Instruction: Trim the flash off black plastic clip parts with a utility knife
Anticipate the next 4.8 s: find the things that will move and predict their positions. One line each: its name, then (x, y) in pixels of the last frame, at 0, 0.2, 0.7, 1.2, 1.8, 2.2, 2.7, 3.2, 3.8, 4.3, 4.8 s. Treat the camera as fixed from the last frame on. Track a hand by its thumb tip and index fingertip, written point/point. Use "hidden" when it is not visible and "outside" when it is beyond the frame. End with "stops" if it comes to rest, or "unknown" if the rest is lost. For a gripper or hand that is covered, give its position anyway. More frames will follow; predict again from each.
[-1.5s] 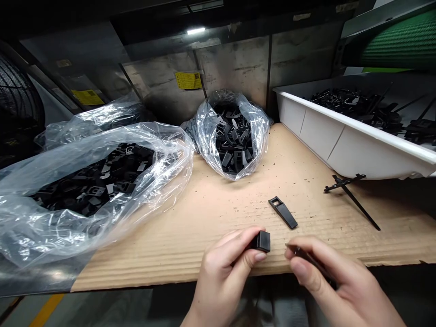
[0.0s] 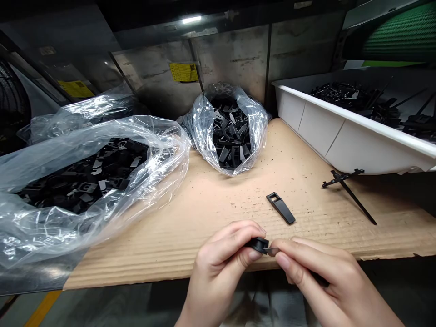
utility knife: (274, 252) (275, 249) (328, 296) (289, 249) (300, 261) (311, 272) (322, 279) (341, 274) (307, 259) (287, 256) (296, 250)
black hooked plastic clip: (258, 244) (257, 245) (259, 246) (268, 254) (271, 264) (276, 271) (277, 273) (261, 246) (266, 257) (267, 253) (268, 252)
left hand: (257, 245)/(269, 238) (259, 247)/(272, 242) (257, 247)/(270, 238) (254, 253)/(270, 242) (261, 263)/(280, 254) (261, 270)/(281, 260) (262, 274)/(280, 264) (267, 261)/(267, 241) (247, 255)/(271, 248) (253, 253)/(269, 252) (254, 253)/(269, 254)
right hand: (282, 257)/(270, 272) (281, 258)/(274, 277) (295, 268)/(282, 274) (294, 256)/(292, 280) outside (274, 252)/(277, 262) (295, 277)/(285, 267) (311, 265)/(300, 247) (314, 275)/(290, 249) (299, 273)/(286, 256) (305, 262)/(294, 246)

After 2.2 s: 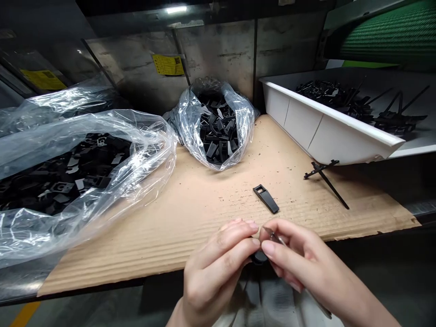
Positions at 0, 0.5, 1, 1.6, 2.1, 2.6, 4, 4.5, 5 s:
utility knife: (290, 254) (299, 259) (316, 253) (288, 244) (270, 243) (278, 236) (281, 227) (272, 252) (273, 273)
black hooked plastic clip: (258, 256) (259, 258) (246, 234) (251, 245) (252, 242) (253, 240) (253, 239) (255, 263) (260, 276)
left hand: (246, 257)/(262, 245) (246, 260)/(261, 249) (251, 247)/(251, 230) (233, 245)/(255, 236) (239, 243)/(253, 240) (241, 243)/(254, 242) (243, 239)/(256, 242) (249, 255)/(265, 265) (256, 266)/(273, 279)
right hand: (257, 240)/(260, 249) (276, 260)/(267, 251) (291, 249)/(281, 233) (293, 257)/(273, 236) (281, 257)/(270, 243) (286, 247)/(277, 233) (292, 238)/(281, 237) (273, 249)/(283, 282) (268, 268)/(297, 303)

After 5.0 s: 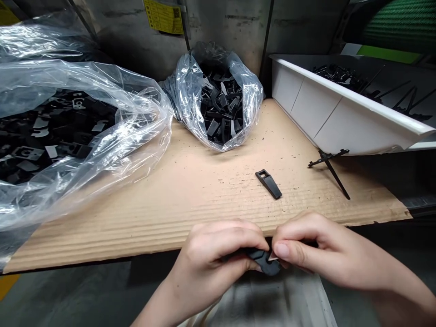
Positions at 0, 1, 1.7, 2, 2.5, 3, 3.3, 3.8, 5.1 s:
utility knife: (275, 256) (313, 243) (309, 250) (306, 222) (287, 255) (298, 265) (308, 263) (289, 221) (309, 249)
black hooked plastic clip: (262, 260) (262, 243) (262, 242) (261, 236) (258, 222) (262, 221) (262, 221) (263, 222) (265, 234)
left hand: (258, 249)/(277, 263) (251, 239)/(269, 243) (252, 235)/(269, 239) (252, 233)/(266, 232) (246, 227)/(261, 221) (252, 232)/(269, 226) (249, 228)/(266, 222) (250, 228)/(269, 224) (259, 233)/(270, 232)
right hand: (271, 252)/(298, 286) (282, 233)/(276, 241) (283, 236)/(278, 244) (301, 232)/(289, 208) (278, 232)/(275, 256) (273, 235)/(284, 267) (287, 230)/(289, 260) (294, 239)/(282, 224) (289, 235)/(272, 235)

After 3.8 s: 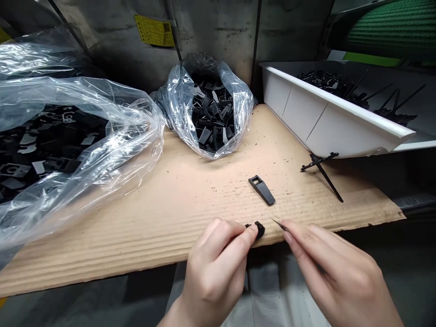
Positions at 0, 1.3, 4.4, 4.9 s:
utility knife: (283, 228) (303, 258) (274, 228) (272, 231)
black hooked plastic clip: (256, 231) (258, 244) hidden hidden
flat black plastic lever with square hole: (262, 190) (262, 190) (252, 231) (249, 227)
left hand: (243, 238)/(262, 233) (252, 243)/(263, 241) (247, 227)/(261, 238) (247, 220)/(257, 235)
right hand: (288, 248)/(277, 232) (283, 243)/(265, 244) (276, 234)/(262, 227) unknown

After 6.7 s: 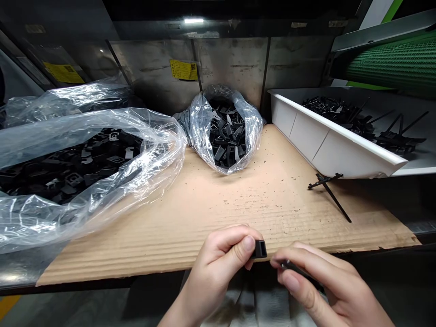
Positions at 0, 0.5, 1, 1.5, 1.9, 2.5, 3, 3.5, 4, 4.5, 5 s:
utility knife: (298, 271) (277, 261) (280, 236) (292, 256) (299, 254) (281, 240) (280, 242) (264, 255) (275, 240) stops
flat black plastic lever with square hole: (258, 249) (258, 253) (258, 256) (263, 260) (265, 255) (259, 236) (261, 237) (255, 233) (252, 231) (253, 232) (255, 233)
left hand: (259, 236)/(259, 271) (257, 236)/(260, 271) (260, 242)/(258, 276) (262, 245)/(266, 281) (266, 244)/(272, 263) (252, 229)/(269, 240) (257, 231)/(276, 244) (255, 233)/(272, 237) (247, 229)/(265, 235) (250, 231)/(268, 236) (251, 231)/(271, 235)
right hand: (282, 275)/(273, 280) (280, 272)/(263, 253) (282, 248)/(267, 233) (264, 237)/(264, 260) (282, 229)/(285, 259) (290, 255)/(276, 240) (296, 256)/(278, 256) (265, 259)/(276, 296) (283, 252)/(265, 246) (279, 247)/(261, 243) (279, 249)/(269, 257)

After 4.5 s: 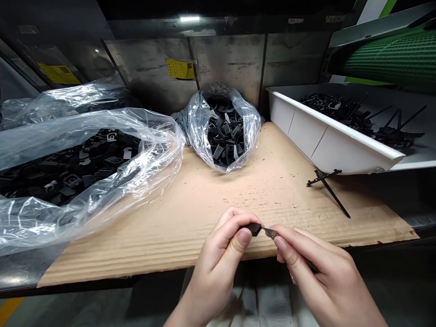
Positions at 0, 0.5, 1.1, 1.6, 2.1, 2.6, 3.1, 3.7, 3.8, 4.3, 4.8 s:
utility knife: (273, 234) (276, 233) (273, 232) (273, 238) (272, 237) (272, 238) (273, 240) (283, 280) (286, 279) (310, 266) (305, 261)
flat black plastic lever with square hole: (252, 229) (254, 230) (253, 228) (255, 230) (255, 230) (256, 228) (257, 229) (255, 225) (256, 226) (255, 237) (259, 240)
left hand: (249, 228)/(267, 232) (251, 228)/(270, 231) (250, 226)/(268, 233) (253, 229)/(272, 232) (254, 231)/(272, 233) (253, 230)/(271, 233) (255, 230)/(271, 230) (252, 231)/(264, 222) (253, 231)/(265, 224) (252, 224)/(263, 244) (256, 227)/(266, 239)
right hand: (279, 243)/(261, 240) (278, 245)/(268, 253) (281, 244)/(264, 234) (276, 246)/(274, 267) (275, 246)/(276, 271) (272, 247)/(278, 277) (274, 245)/(286, 278) (266, 243)/(263, 267) (273, 241)/(269, 261) (275, 238)/(273, 222) (272, 227)/(275, 237)

